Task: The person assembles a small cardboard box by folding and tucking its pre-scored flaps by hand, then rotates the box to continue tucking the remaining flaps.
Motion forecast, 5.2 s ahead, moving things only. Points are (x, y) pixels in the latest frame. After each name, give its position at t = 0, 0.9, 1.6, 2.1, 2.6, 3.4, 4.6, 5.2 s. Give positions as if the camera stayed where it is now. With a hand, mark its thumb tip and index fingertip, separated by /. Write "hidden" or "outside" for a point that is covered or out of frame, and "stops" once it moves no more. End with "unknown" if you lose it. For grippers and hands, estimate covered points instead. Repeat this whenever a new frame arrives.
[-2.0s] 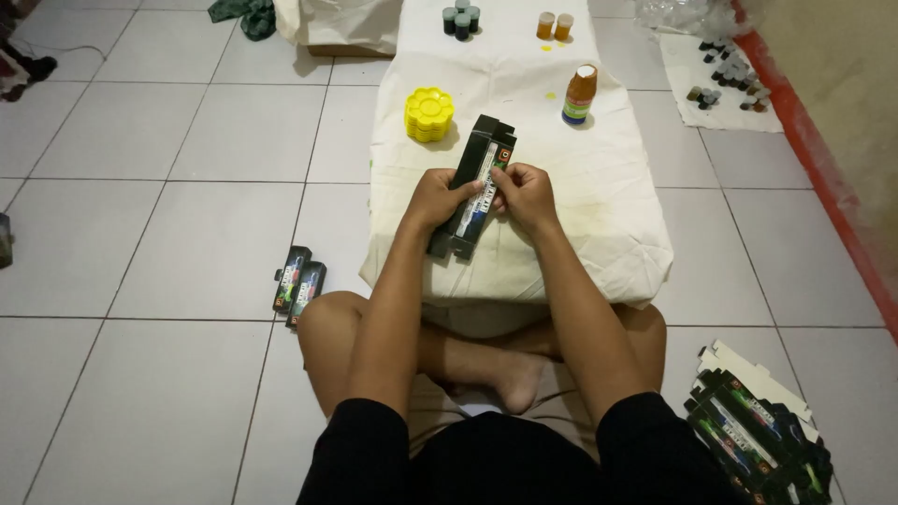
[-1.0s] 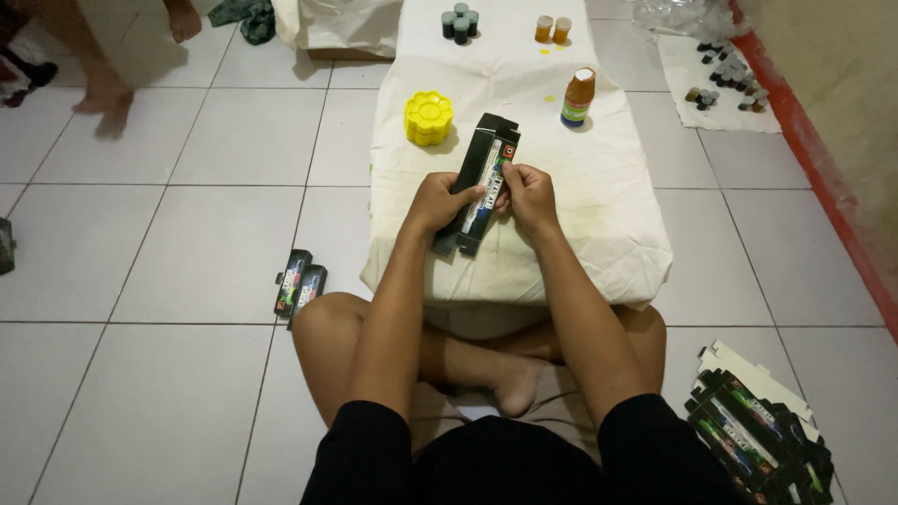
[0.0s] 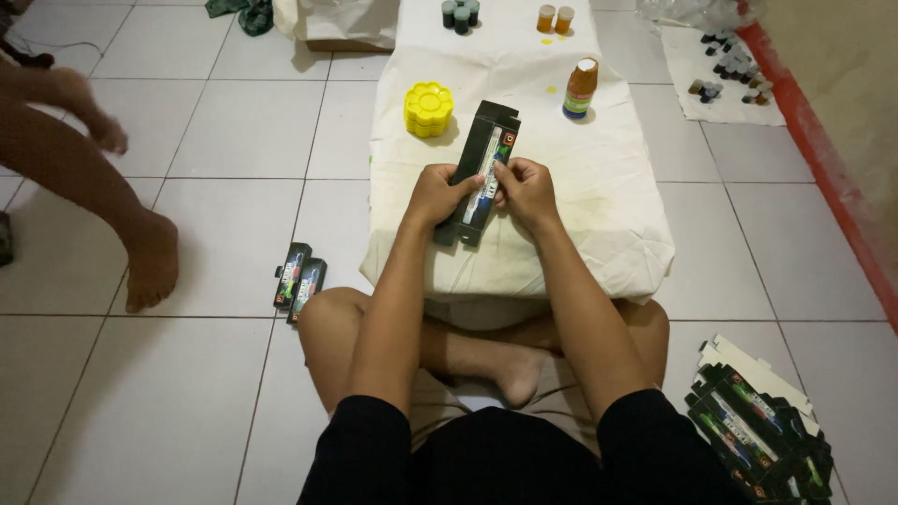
black printed cardboard box: (478, 173) (482, 168) (486, 164) (486, 158) (486, 154) (486, 147) (485, 139) (485, 132)

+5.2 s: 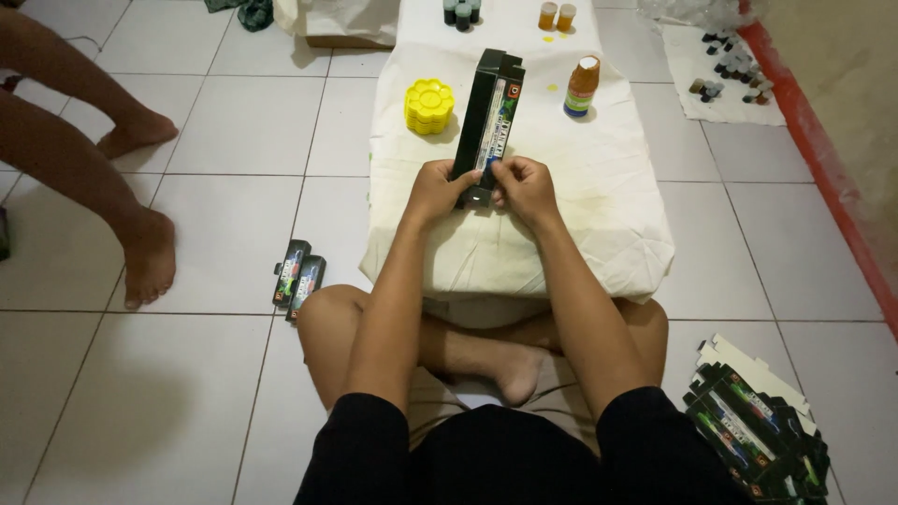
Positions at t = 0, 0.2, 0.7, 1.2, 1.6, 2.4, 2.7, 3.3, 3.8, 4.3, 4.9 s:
black printed cardboard box: (488, 128) (488, 126) (485, 119) (484, 121) (486, 126) (490, 134) (489, 135) (486, 145) (487, 146) (483, 153) (480, 154)
right hand: (496, 164)/(495, 174) (490, 168)/(494, 174) (489, 169)/(490, 174) (489, 168)/(491, 176) (493, 165)/(492, 183) (495, 162)/(495, 183) (495, 164)/(494, 185) (494, 166)/(493, 183) (495, 166)/(496, 185) (497, 161)/(493, 183) (477, 168)/(488, 189)

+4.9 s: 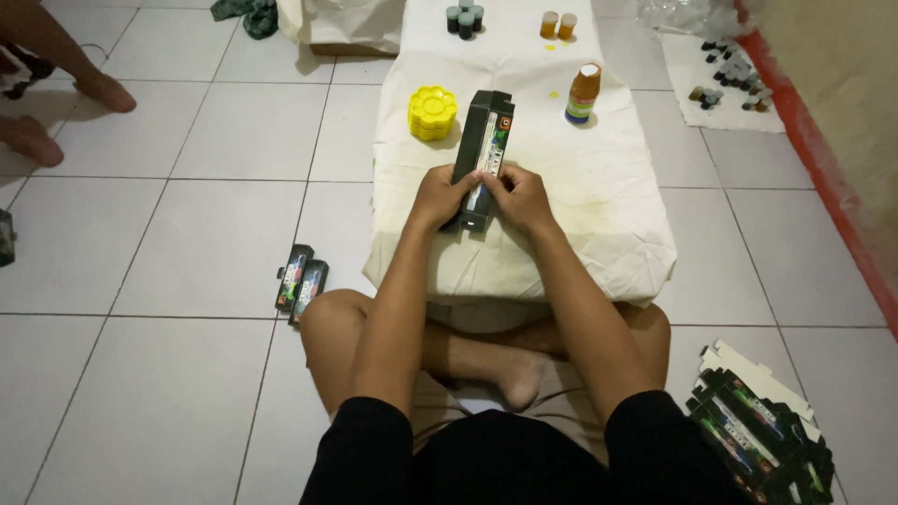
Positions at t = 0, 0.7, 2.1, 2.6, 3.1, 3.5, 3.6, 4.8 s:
black printed cardboard box: (481, 160) (474, 172) (478, 177) (480, 177) (476, 187) (476, 189) stops
right hand: (478, 174)/(490, 194) (489, 177)/(498, 202) (491, 169)/(494, 192) (494, 167)/(493, 195) (494, 164)/(494, 197) (495, 163)/(495, 196) (487, 172)/(497, 195) (495, 164)/(493, 190)

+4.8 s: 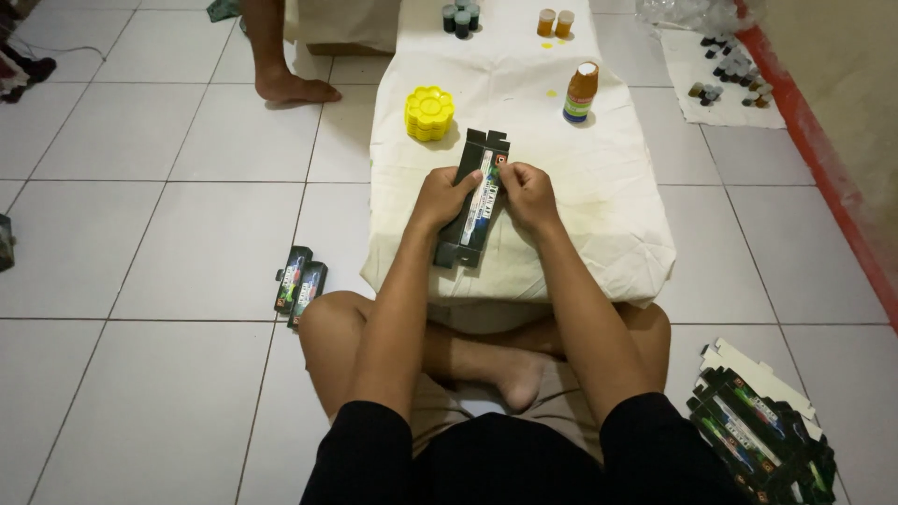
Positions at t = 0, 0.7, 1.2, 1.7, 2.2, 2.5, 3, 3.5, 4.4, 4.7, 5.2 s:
black printed cardboard box: (473, 198) (473, 199) (476, 202) (475, 204) (473, 200) (476, 195) (478, 181) (476, 174) (477, 167) (477, 167) (484, 161)
left hand: (480, 175)/(472, 195) (483, 179)/(476, 195) (485, 184)/(477, 199) (485, 187)/(475, 202) (483, 183)/(474, 197) (487, 191)/(475, 197) (485, 187)/(474, 187) (477, 174)/(470, 172) stops
right hand: (494, 167)/(492, 193) (503, 159)/(494, 188) (505, 157)/(502, 186) (524, 149)/(512, 179) (496, 161)/(500, 189) (508, 157)/(509, 188) (502, 157)/(496, 189) (487, 169)/(488, 193) (489, 180)/(491, 192) (486, 182)/(492, 185) (495, 172)/(491, 182)

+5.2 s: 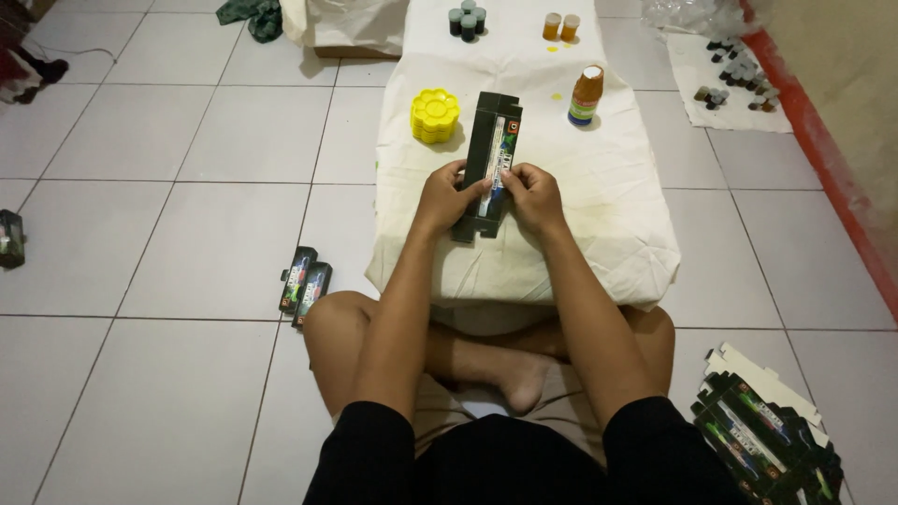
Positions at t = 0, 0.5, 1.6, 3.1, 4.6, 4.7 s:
black printed cardboard box: (490, 164) (491, 160) (490, 166) (487, 143) (479, 134) (481, 134)
right hand: (500, 175)/(497, 185) (504, 171)/(501, 184) (508, 174)/(502, 189) (495, 174)/(502, 208) stops

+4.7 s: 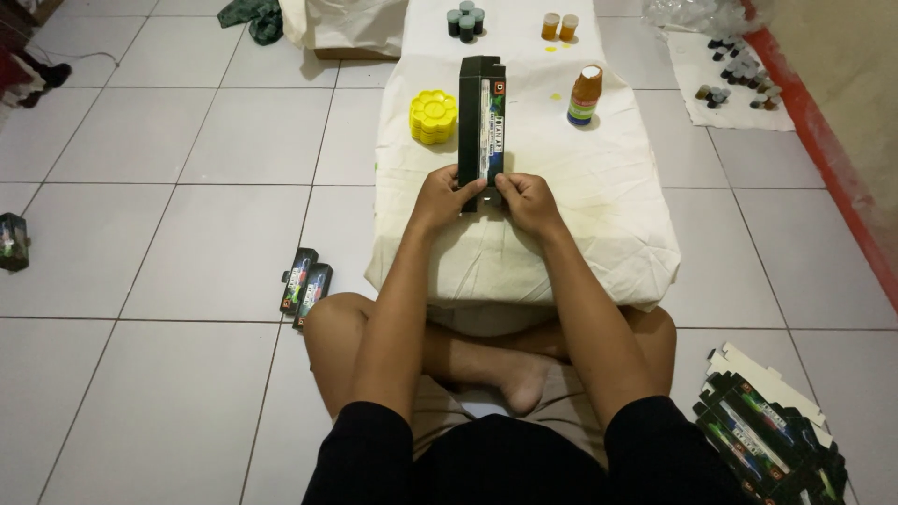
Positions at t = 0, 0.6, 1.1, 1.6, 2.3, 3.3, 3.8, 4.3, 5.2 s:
right hand: (494, 175)/(497, 206) (495, 179)/(497, 206) (488, 193)/(500, 209) (492, 184)/(501, 210) (487, 188)/(500, 208) (497, 177)/(502, 208) (495, 180)/(500, 209) (481, 197)/(503, 209) (491, 192)/(506, 207)

